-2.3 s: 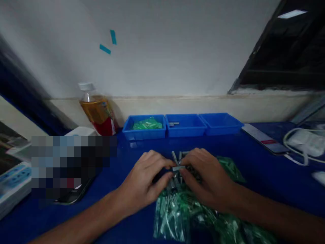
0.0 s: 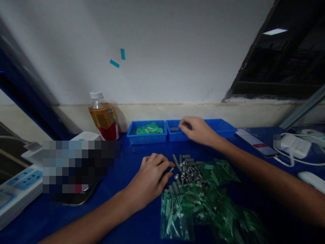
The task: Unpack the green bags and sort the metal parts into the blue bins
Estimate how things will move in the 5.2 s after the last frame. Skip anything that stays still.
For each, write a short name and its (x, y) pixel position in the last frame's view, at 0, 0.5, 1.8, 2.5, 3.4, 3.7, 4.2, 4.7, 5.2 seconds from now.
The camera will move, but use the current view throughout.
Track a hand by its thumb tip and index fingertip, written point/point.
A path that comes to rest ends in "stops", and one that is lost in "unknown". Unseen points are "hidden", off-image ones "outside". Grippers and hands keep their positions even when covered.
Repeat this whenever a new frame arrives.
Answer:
small grey metal cylinder: (172, 169) (173, 169) (188, 154) (206, 121) hidden hidden hidden hidden hidden
small grey metal cylinder: hidden hidden hidden hidden (184, 165) (185, 166) (186, 165) (194, 139) (183, 128)
left hand: (171, 173)/(175, 168) (175, 171)/(169, 172) (185, 157)/(188, 157) (173, 160)/(174, 161) (181, 168)/(184, 165) (183, 169)/(181, 170) (183, 169)/(184, 166) (183, 170)/(183, 169) (179, 166)/(181, 168)
right hand: (181, 127)/(181, 130) (177, 173)/(175, 172) (195, 154)/(189, 153) (205, 123)/(207, 128) (191, 171)/(187, 172) (190, 172)/(187, 169) (190, 171)/(187, 166) (196, 145)/(196, 145) (183, 130)/(186, 128)

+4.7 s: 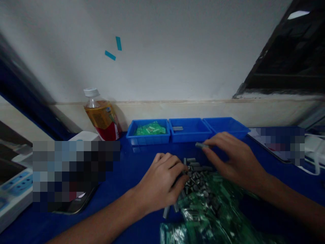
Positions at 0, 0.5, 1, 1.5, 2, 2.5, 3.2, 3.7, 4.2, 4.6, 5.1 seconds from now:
small grey metal cylinder: (201, 145) (187, 128) (186, 128) (185, 128) (185, 129) (185, 129) (185, 129) (185, 129) (185, 129) (185, 129) hidden
small grey metal cylinder: hidden hidden hidden hidden (171, 171) (181, 164) (183, 162) (181, 160) (181, 163) (183, 162) (187, 128)
left hand: (187, 178)/(187, 176) (183, 172)/(184, 174) (177, 165)/(180, 169) (180, 167)/(179, 172) (179, 173)/(179, 173) (178, 158)/(176, 168) (179, 160)/(177, 168) (177, 161)/(179, 164) (179, 166)/(181, 163) (177, 161)/(177, 168) (178, 161)/(179, 161)
right hand: (203, 150)/(202, 150) (187, 129)/(191, 127) (187, 130)/(190, 127) (186, 128)/(188, 123) (190, 123)/(192, 124) (184, 169)/(183, 166) (186, 166)/(184, 163) (183, 169)/(182, 160) (187, 165)/(186, 168) (185, 166)/(183, 162) (190, 130)/(188, 130)

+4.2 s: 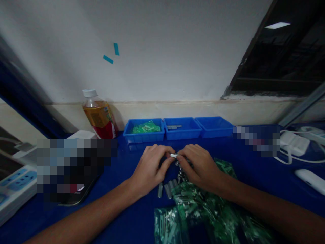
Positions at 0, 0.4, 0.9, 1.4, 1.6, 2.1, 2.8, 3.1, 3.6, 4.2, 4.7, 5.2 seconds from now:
small grey metal cylinder: (174, 156) (176, 155) (181, 126) (180, 126) (180, 127) (178, 127) hidden hidden hidden hidden hidden hidden
small grey metal cylinder: hidden hidden hidden hidden hidden hidden (167, 166) (167, 155) (177, 167) (178, 167) (182, 162) (218, 124)
left hand: (172, 159)/(174, 156) (171, 154)/(170, 161) (172, 155)/(173, 155) (174, 156)/(172, 162) (174, 157)/(172, 163) (175, 158)/(172, 165) (163, 168)/(171, 166) (168, 157)/(171, 157) (178, 169)/(179, 157) (178, 170)/(178, 168) (177, 165)/(179, 166) (173, 169)/(178, 166)
right hand: (179, 157)/(179, 161) (177, 158)/(176, 155) (183, 127)/(182, 128) (180, 128)/(183, 127) (182, 127)/(183, 127) (183, 126)/(180, 127) (181, 129)/(182, 130) (189, 159)/(187, 158) (182, 175)/(177, 172) (183, 169)/(182, 170) (184, 164)/(183, 162) (217, 124)/(217, 127)

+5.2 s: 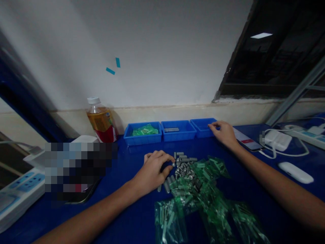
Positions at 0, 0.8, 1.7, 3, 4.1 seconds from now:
small grey metal cylinder: (174, 165) (170, 162) (170, 161) (170, 157) (171, 157)
left hand: (170, 167)/(175, 164) (168, 165)/(172, 164) (173, 161)/(168, 158) (171, 158)/(170, 161) (169, 154)/(166, 159)
right hand: (209, 125)/(210, 128) (210, 126)/(209, 127) (176, 165)/(168, 164) (175, 161)/(170, 161) (174, 159)/(173, 149)

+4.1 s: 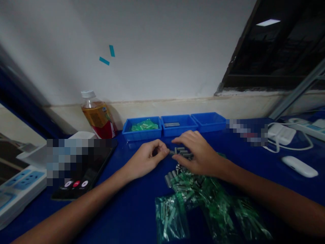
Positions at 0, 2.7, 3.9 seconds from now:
left hand: (169, 149)/(166, 154) (168, 161)/(178, 155) (169, 157)/(168, 156)
right hand: (174, 155)/(173, 144) (181, 124)/(181, 123) (175, 147)/(172, 147)

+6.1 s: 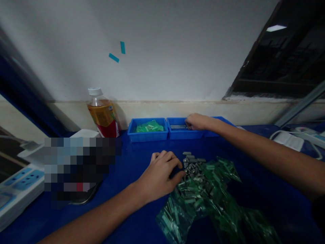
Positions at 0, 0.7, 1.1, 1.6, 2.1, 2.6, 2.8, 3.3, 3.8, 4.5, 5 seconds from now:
small grey metal cylinder: hidden hidden hidden hidden hidden hidden hidden hidden (188, 162) (192, 165) (193, 167)
left hand: (184, 173)/(182, 170) (184, 173)/(183, 170) (184, 173)/(182, 170) (183, 172)/(182, 170) (184, 172)/(183, 171) (170, 180)/(182, 176) (171, 181)/(180, 177) (177, 179)/(178, 178) (184, 167)/(187, 167) (189, 163)/(191, 165) (192, 170)/(190, 172)
right hand: (191, 127)/(190, 128) (190, 127)/(188, 127) (190, 127)/(187, 127) (194, 122)/(189, 123) (194, 122)/(188, 123) (204, 162)/(194, 162) (208, 170)/(196, 169) (203, 168)/(194, 165) (199, 168)/(193, 167) (198, 169)/(196, 170) (198, 172)/(193, 168)

